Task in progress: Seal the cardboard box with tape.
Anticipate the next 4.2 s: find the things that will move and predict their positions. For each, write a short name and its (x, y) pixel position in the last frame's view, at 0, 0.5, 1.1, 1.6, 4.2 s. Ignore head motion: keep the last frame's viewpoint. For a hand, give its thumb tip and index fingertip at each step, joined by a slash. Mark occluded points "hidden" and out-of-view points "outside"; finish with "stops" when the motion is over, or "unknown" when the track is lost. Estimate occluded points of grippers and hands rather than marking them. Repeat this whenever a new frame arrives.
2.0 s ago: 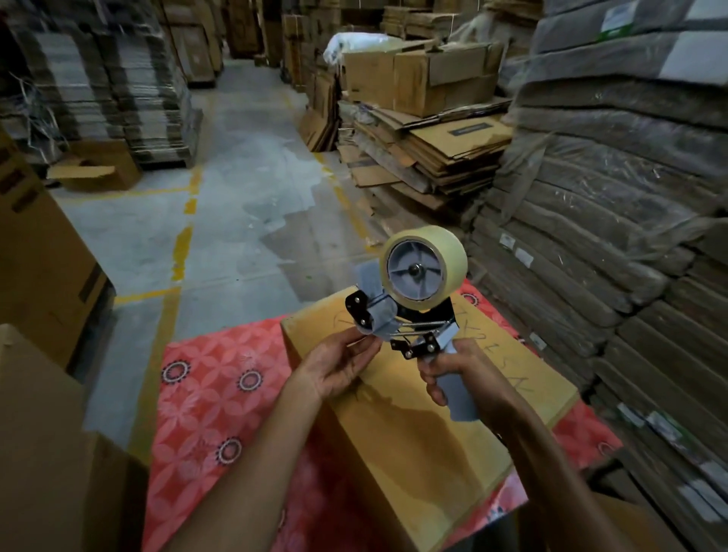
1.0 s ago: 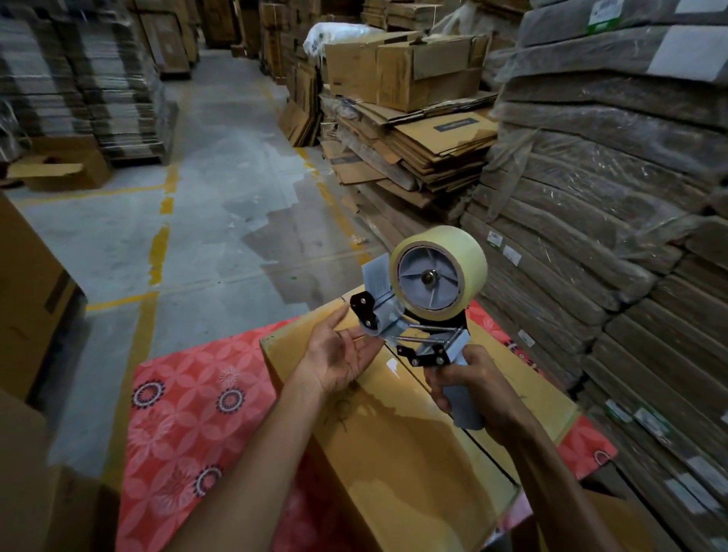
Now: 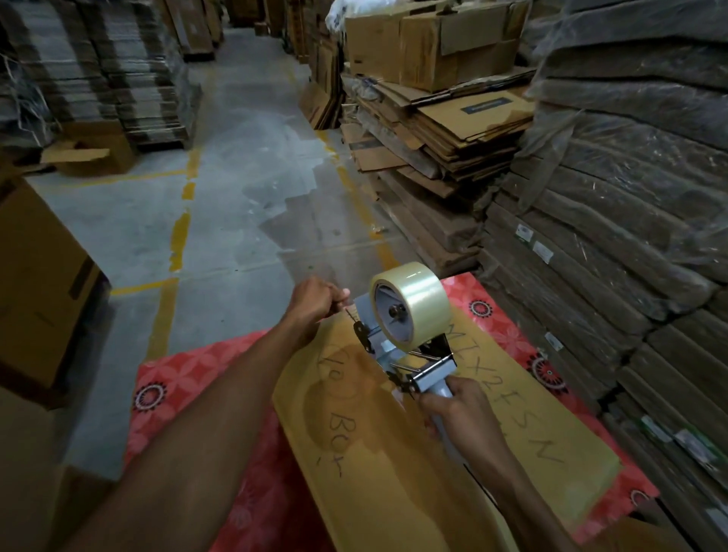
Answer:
tape dispenser gun: (409, 339) (400, 340) (397, 333) (445, 401) (515, 517)
cardboard box with handwriting: (421, 432) (421, 432) (421, 432) (416, 434) (398, 426)
left hand: (346, 294)/(346, 303) (349, 303)/(343, 307) (350, 330)/(349, 312) (400, 331)/(356, 300) (489, 472)/(457, 394)
right hand: (420, 408)/(425, 416) (416, 404)/(420, 412) (414, 389)/(422, 409) (479, 487)/(495, 500) outside

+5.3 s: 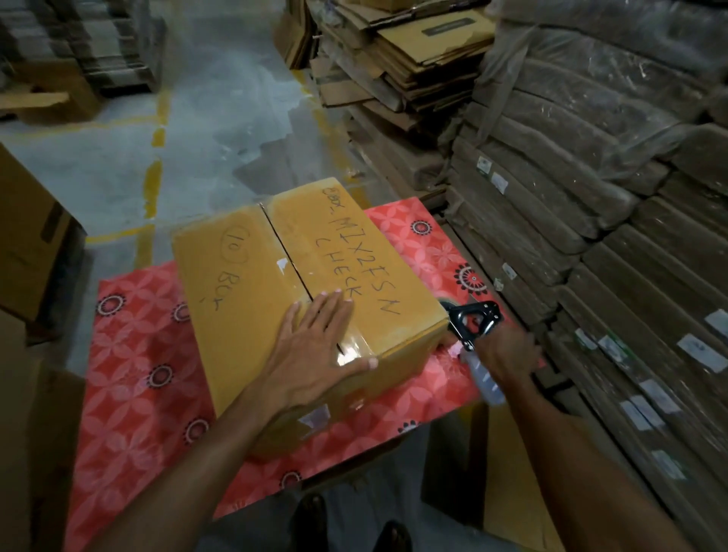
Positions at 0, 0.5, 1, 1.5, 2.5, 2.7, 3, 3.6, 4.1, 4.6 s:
cardboard box with handwriting: (307, 307) (307, 307) (307, 307) (307, 307) (307, 307) (307, 307) (307, 307) (248, 341) (257, 361) (271, 328)
left hand: (373, 356)/(348, 293) (262, 213)/(264, 194) (261, 211)/(263, 193) (270, 248)/(274, 223) (291, 286)/(296, 255) (291, 287)/(296, 255) (293, 287)/(291, 253) (285, 334)/(270, 308) (348, 339)/(319, 296) (397, 328)/(397, 287)
right hand: (475, 336)/(487, 346) (267, 230)/(265, 212) (266, 250)/(275, 226) (274, 272)/(279, 243) (311, 356)/(319, 320) (325, 378)/(331, 342) (316, 386)/(337, 345) (374, 332)/(372, 299) (372, 327)/(373, 293) (469, 370)/(468, 368)

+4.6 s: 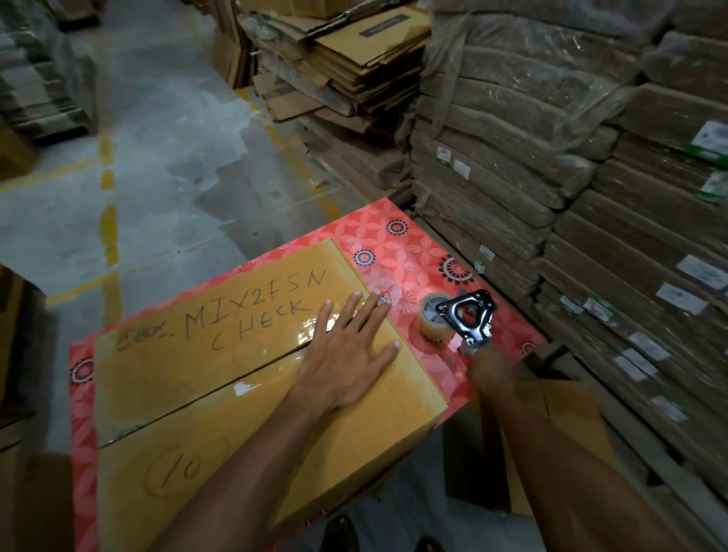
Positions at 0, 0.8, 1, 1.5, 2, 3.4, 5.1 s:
tape dispenser gun: (464, 320) (392, 216) (375, 225) (367, 229) (396, 249) (352, 237) (448, 317)
left hand: (396, 340)/(387, 297) (341, 229)/(355, 237) (324, 245)/(341, 256) (331, 251)/(337, 257) (320, 229)/(319, 235) (325, 242)/(327, 245) (388, 288)/(381, 292)
right hand: (471, 363)/(470, 360) (396, 298)/(398, 281) (379, 305)/(385, 293) (374, 304)/(376, 290) (401, 318)/(402, 320) (364, 289)/(366, 303) (487, 380)/(484, 394)

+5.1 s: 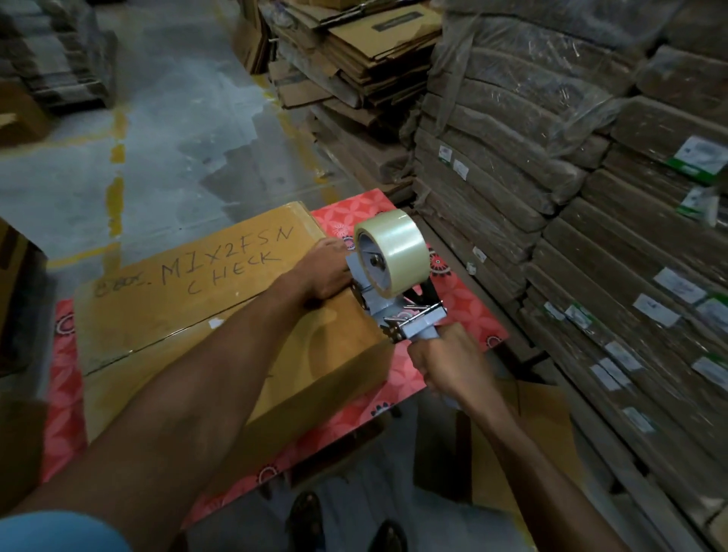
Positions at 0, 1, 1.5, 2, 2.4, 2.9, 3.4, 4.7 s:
tape dispenser gun: (396, 287) (437, 368) (494, 363) (432, 311) (442, 310) stops
left hand: (357, 265)/(354, 270) (402, 305)/(399, 308) (408, 340)/(395, 327) (378, 292)/(366, 259) (303, 219)/(300, 200) (292, 212)/(296, 201) (316, 250)/(320, 224) (225, 284)/(210, 253)
right hand: (425, 347)/(421, 359) (449, 446)/(455, 461) (465, 420)/(458, 429) (436, 364)/(443, 361) (329, 227)/(323, 219) (292, 228)/(298, 202) (317, 266)/(325, 238) (334, 352)/(396, 333)

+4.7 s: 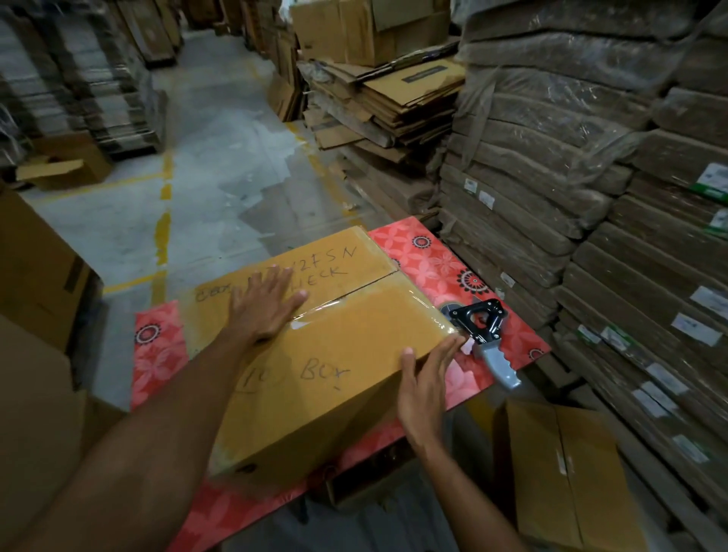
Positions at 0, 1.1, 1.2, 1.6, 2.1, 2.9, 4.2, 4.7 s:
tape dispenser gun: (480, 327) (480, 327) (480, 327) (480, 327) (480, 327) (478, 324) (415, 242) (423, 241)
cardboard box with handwriting: (313, 341) (265, 320) (270, 316) (268, 352) (286, 356) (316, 318) stops
left hand: (303, 292)/(287, 267) (247, 347)/(241, 345) (252, 339)/(249, 314) (298, 374)/(274, 351) (363, 340)/(350, 300) (395, 311)/(377, 274) (365, 243)/(367, 240) (351, 195)/(347, 205)
right hand: (406, 346)/(459, 330) (249, 376)/(265, 369) (237, 425)/(254, 373) (367, 413)/(337, 369) (395, 382)/(374, 350) (477, 357)/(480, 362) (401, 279)/(400, 273) (411, 276)/(409, 274)

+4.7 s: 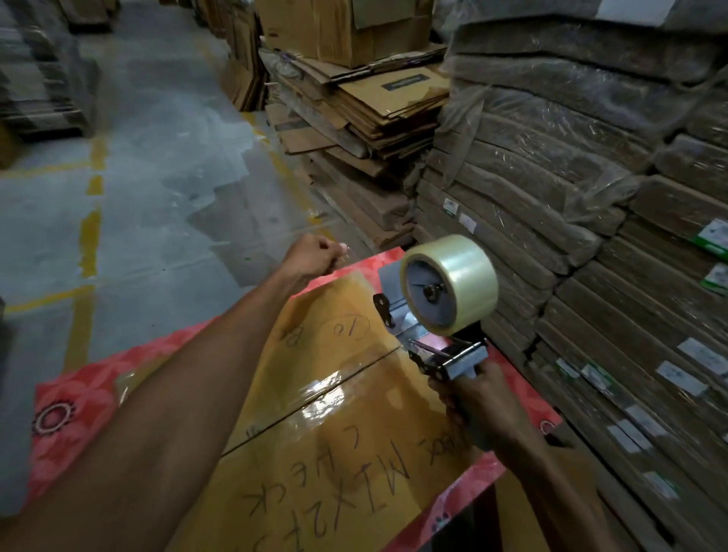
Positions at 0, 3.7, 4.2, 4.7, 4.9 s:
tape dispenser gun: (439, 319) (505, 384) (529, 426) (533, 453) (543, 469)
left hand: (343, 248)/(338, 263) (427, 330)/(414, 309) (449, 354)/(443, 343) (475, 389)/(468, 391) (498, 391)/(477, 397)
right hand: (434, 382)/(431, 378) (540, 463)/(554, 482) (570, 508)/(581, 528) (545, 511)/(568, 531) outside

